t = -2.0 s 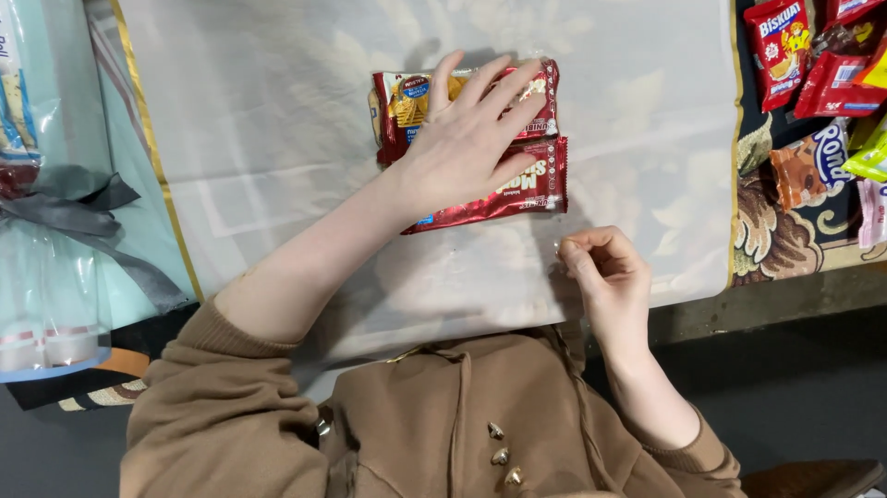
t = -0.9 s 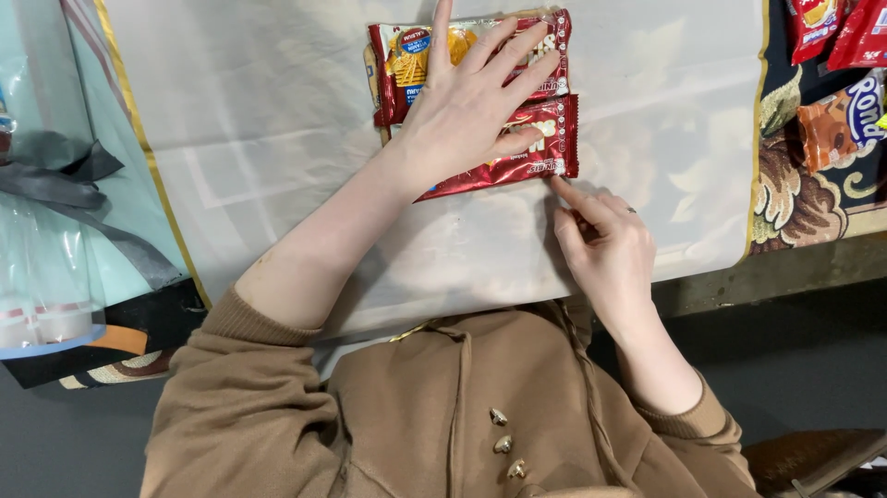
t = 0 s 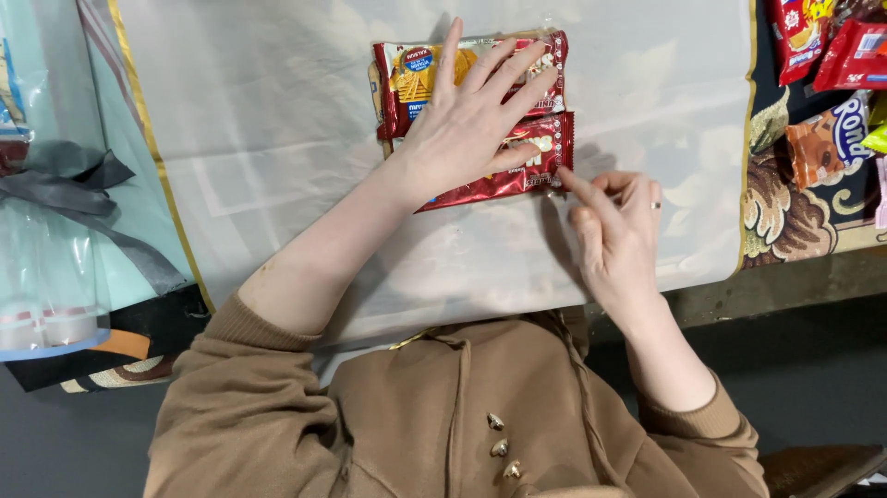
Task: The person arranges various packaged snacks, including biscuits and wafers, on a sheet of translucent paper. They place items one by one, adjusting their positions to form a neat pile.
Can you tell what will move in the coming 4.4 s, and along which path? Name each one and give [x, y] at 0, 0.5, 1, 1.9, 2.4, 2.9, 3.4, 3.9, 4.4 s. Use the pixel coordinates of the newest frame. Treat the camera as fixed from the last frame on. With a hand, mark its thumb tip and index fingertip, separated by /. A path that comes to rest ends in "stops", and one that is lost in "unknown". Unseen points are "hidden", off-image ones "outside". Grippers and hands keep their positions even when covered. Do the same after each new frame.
piece of clear tape: hidden hidden hidden hidden hidden hidden [739, 123] [662, 158] [641, 160]
left hand: [538, 145]/[546, 70] [534, 147]/[532, 73] [535, 139]/[534, 78] [392, 73]/[396, 66] [476, 57]/[484, 56] [609, 54]/[610, 64] outside outside outside
right hand: [581, 203]/[561, 169] [553, 52]/[542, 26] [582, 29]/outside [527, 181]/[523, 127] outside outside [725, 151]/[725, 178] [673, 160]/[672, 171] [652, 173]/[654, 186]

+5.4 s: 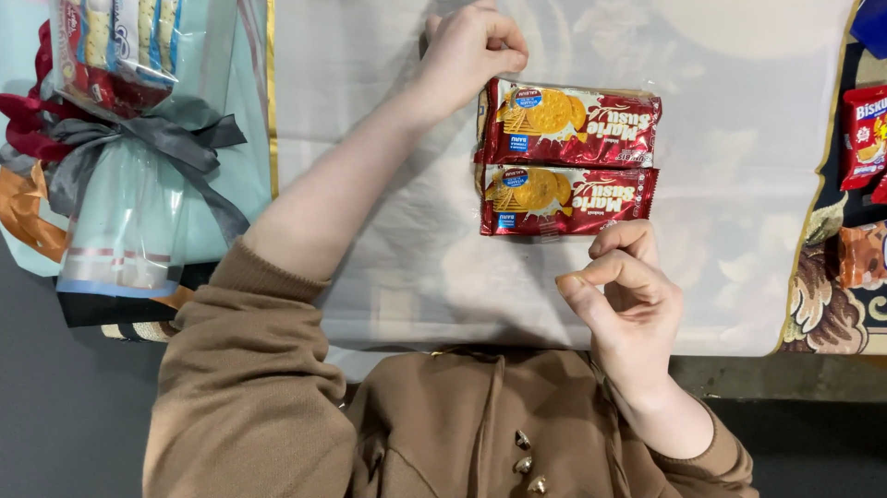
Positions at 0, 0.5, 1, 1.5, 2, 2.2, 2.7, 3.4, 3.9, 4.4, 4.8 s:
piece of clear tape: [553, 266] [538, 276] [522, 278] [520, 286] [511, 278] [512, 273] [512, 241] [512, 248] [512, 253] [512, 253] hidden
left hand: [526, 58]/[524, 62] [522, 75]/[510, 32] unknown
right hand: [566, 278]/[576, 289] [550, 284]/[559, 292] [525, 294]/[529, 301] [531, 285]/[532, 301] [523, 284]/[519, 291] [523, 286]/[517, 287] [559, 261]/[551, 249] [620, 126]/[642, 88] [660, 107]/[639, 93] [618, 142]/[635, 82] [614, 168]/[643, 72]

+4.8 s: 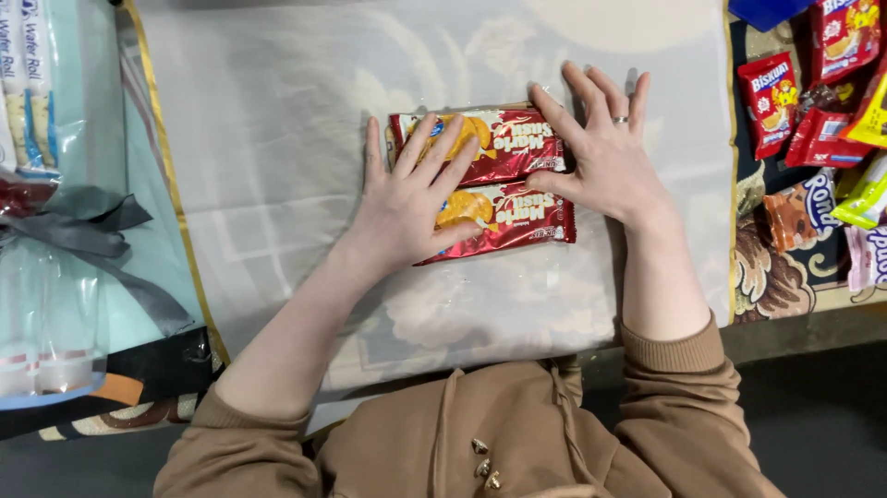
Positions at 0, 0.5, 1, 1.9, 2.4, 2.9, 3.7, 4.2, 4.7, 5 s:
pink Apilo wafer pack: hidden hidden hidden hidden hidden hidden outside outside [881, 87] [516, 139]
orange and yellow Snaps pack: hidden outside [764, 103] [742, 94] stops
left hand: [484, 227]/[477, 140] [481, 226]/[475, 142] [480, 230]/[478, 144] [483, 227]/[479, 143] [485, 226]/[480, 146] [482, 226]/[479, 144] [485, 229]/[482, 147] [484, 225]/[480, 142] [423, 159]/[432, 113] [404, 146]/[402, 99]
right hand: [526, 183]/[535, 87] [797, 73]/[854, 37] [851, 75]/[851, 93] outside outside outside outside unknown

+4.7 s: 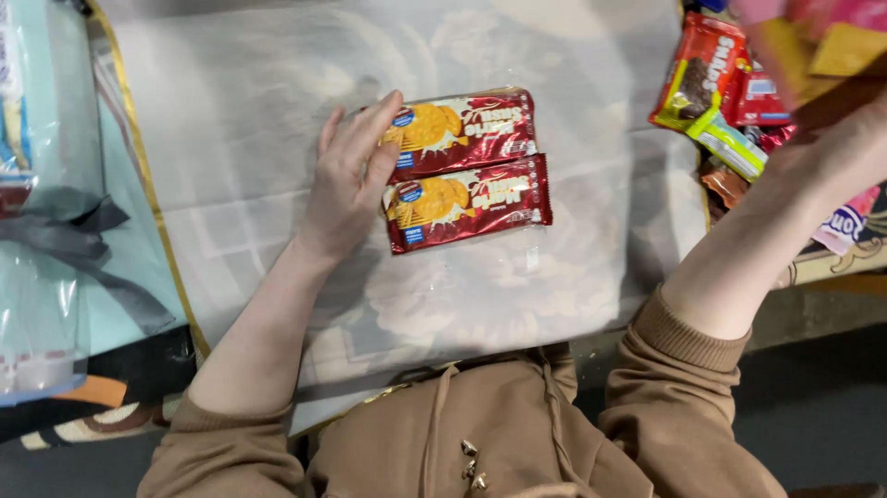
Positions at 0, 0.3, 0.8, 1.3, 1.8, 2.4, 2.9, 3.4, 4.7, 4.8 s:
pink Apilo wafer pack: [825, 48] [474, 122] [454, 159] [462, 168] [461, 166] [452, 164] stops
left hand: [391, 145]/[398, 100] [371, 133]/[367, 88] [361, 163]/[365, 150] [416, 225]/[399, 127] [423, 230]/[400, 130] [378, 213]/[372, 148] [382, 215]/[370, 142] [384, 216]/[369, 151] [383, 216]/[378, 126] [373, 211]/[379, 127]
right hand: outside [547, 80]/[557, 70] [545, 115]/[543, 124] [549, 104]/[549, 98] [546, 114]/[533, 96] [560, 187]/[540, 101] [554, 190]/[538, 107] [550, 187]/[537, 109] [545, 191]/[527, 112] [545, 189]/[526, 112]

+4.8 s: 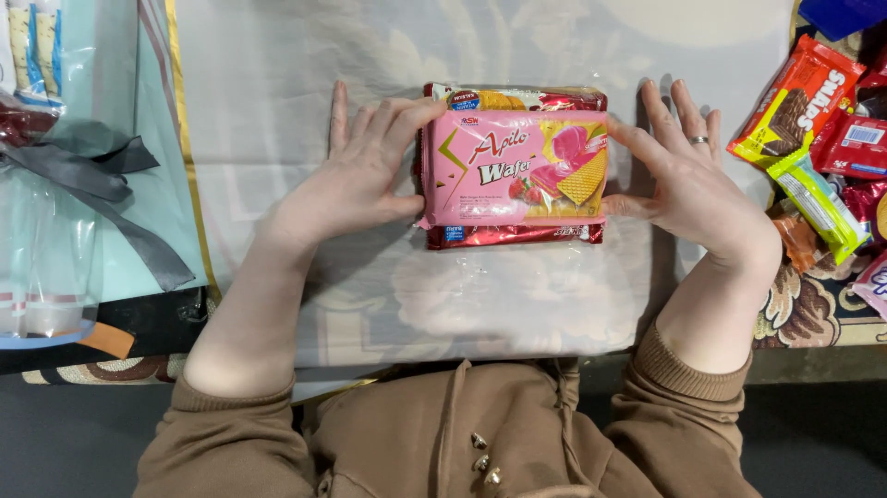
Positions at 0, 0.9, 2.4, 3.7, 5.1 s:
pink Apilo wafer pack: [514, 169] [512, 165] [790, 98] outside outside
pink Ronde packet: hidden hidden outside [876, 210] outside
left hand: [417, 200]/[442, 110] [446, 213]/[441, 102] [444, 202]/[451, 109] [452, 196]/[454, 103] [454, 197]/[456, 105]
right hand: [604, 206]/[602, 119] [611, 203]/[609, 116] [803, 144]/outside outside [865, 27]/outside

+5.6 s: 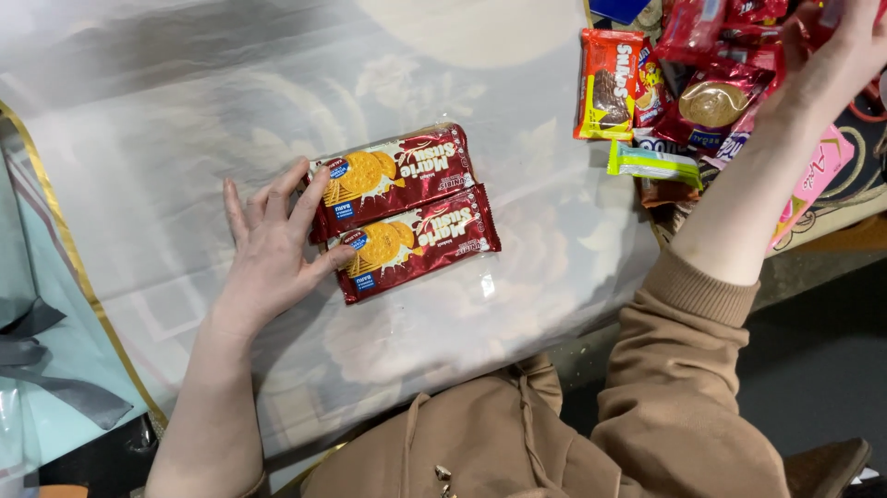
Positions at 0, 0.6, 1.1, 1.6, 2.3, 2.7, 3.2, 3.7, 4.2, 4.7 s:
small red Biskuat packet: hidden hidden [547, 89] [520, 74] [454, 134] [406, 166] [407, 169] [344, 201] [346, 186] [348, 207]
small red Biskuat packet: hidden hidden [519, 124] [482, 83] [419, 177] [399, 197] [372, 225] [344, 253] stops
left hand: [353, 250]/[326, 173] [355, 251]/[326, 172] [354, 252]/[323, 171] [360, 267]/[318, 168] [357, 258]/[321, 171] [356, 256]/[322, 172] [344, 243]/[318, 173] [326, 220]/[301, 173] [323, 216]/[294, 165] [340, 240]/[300, 166]
right hand: outside/[840, 1] [649, 14]/outside [557, 117]/[540, 83] [521, 106]/[537, 36] [443, 156]/[444, 120] [408, 199]/[416, 132] [439, 219]/[407, 152] [366, 269]/[346, 174] [375, 224]/[365, 190] [384, 252]/[368, 213]

